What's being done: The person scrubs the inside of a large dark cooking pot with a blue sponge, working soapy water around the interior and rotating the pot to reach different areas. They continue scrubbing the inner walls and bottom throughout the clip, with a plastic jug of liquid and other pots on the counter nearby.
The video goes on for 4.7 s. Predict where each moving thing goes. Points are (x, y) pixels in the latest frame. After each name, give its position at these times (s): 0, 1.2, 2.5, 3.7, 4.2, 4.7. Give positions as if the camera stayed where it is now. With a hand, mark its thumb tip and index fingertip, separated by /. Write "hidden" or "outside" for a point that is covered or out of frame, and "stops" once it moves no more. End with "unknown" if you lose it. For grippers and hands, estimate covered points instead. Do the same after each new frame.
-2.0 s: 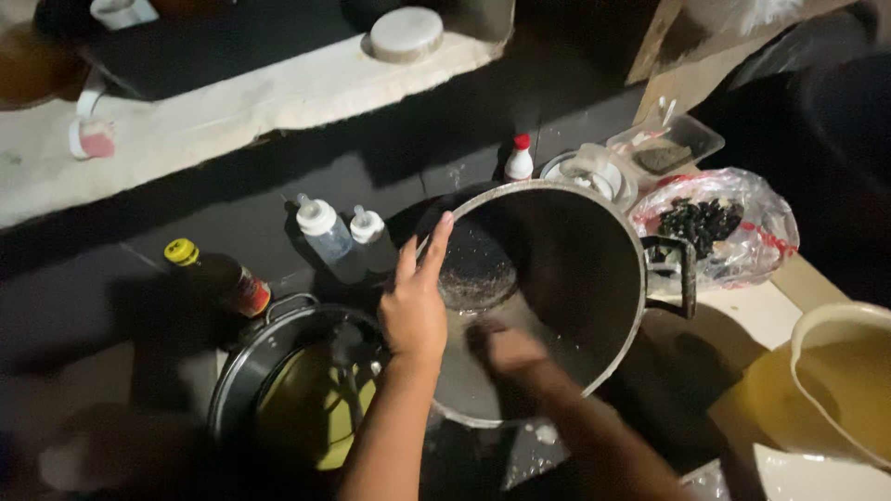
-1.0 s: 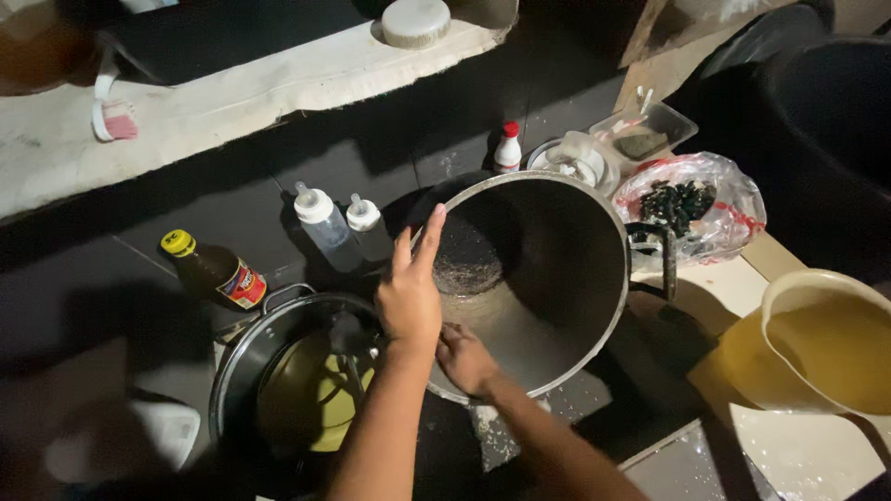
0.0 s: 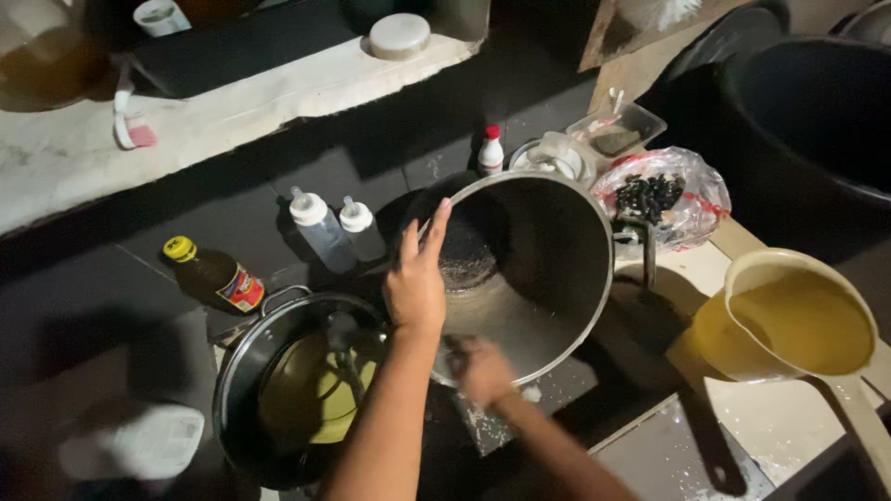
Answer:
dark bluish scouring sponge: (457, 359) (588, 294) (598, 211) (495, 334) (478, 343) (449, 331)
left hand: (415, 258)/(441, 202) (475, 178)/(492, 149) (418, 261)/(409, 240) (405, 296)/(392, 263) (403, 304)/(384, 267) (399, 305)/(382, 273)
right hand: (463, 369)/(457, 345) (578, 309)/(604, 285) (621, 212)/(615, 192) (508, 349)/(509, 346) (488, 359)/(499, 362) (454, 340)/(461, 328)

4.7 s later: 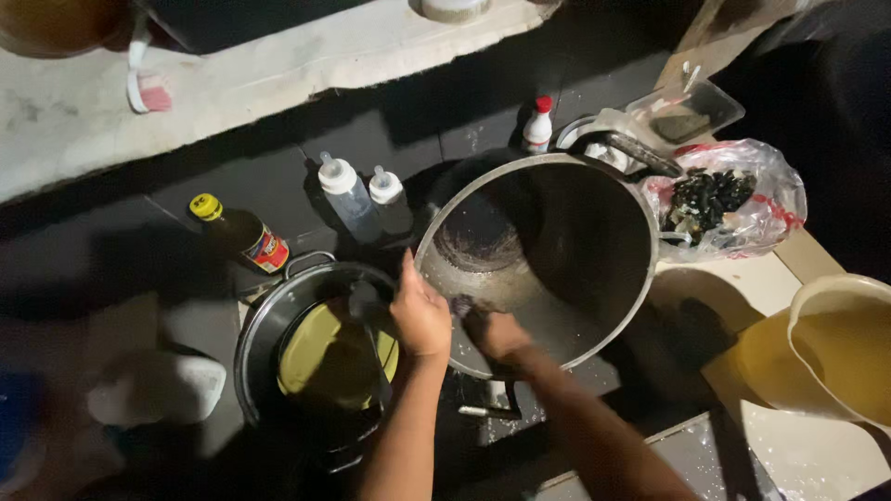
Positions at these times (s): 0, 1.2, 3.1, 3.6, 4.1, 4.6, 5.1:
left hand: (420, 283)/(404, 248) (420, 285)/(395, 244) (450, 191)/(518, 149) (447, 194)/(516, 151) (447, 199)/(516, 156) (448, 194)/(513, 152) (453, 193)/(515, 151)
right hand: (473, 321)/(481, 309) (475, 318)/(478, 302) (461, 291)/(483, 287) (452, 301)/(459, 295) (461, 308)/(467, 290) (506, 321)/(512, 309) (513, 296)/(517, 280)

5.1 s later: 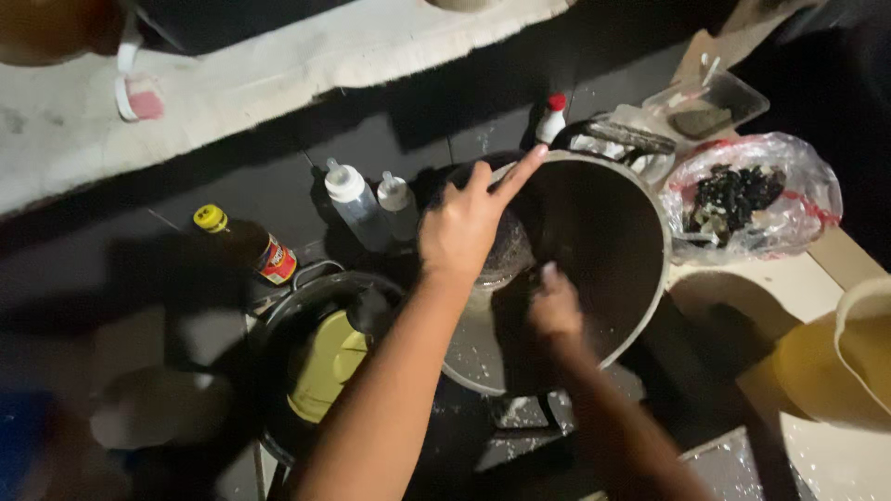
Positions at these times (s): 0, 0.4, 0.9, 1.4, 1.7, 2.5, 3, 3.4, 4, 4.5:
large dark metal cooking pot: (548, 273) (553, 271) (546, 275) (542, 270) (536, 272) (547, 267) (534, 258) (548, 272) (548, 259) (545, 262)
dark bluish scouring sponge: hidden hidden (470, 316) (462, 317) (498, 311) (622, 290) (615, 287) (626, 275) hidden hidden
left hand: (470, 191)/(539, 145) (468, 194)/(539, 146) (464, 194)/(538, 147) (463, 189)/(534, 143) (461, 187)/(531, 139) (464, 183)/(535, 131) (613, 177)/(625, 84) (632, 166)/(587, 139) (460, 182)/(431, 197) (456, 213)/(432, 223)
right hand: (530, 295)/(535, 278) (539, 293)/(537, 272) (484, 320)/(485, 313) (475, 327)/(475, 314) (539, 320)/(543, 323) (629, 338)/(621, 295) (610, 305)/(643, 291) (660, 280)/(644, 285) (679, 195)/(679, 156) (669, 195)/(667, 163)

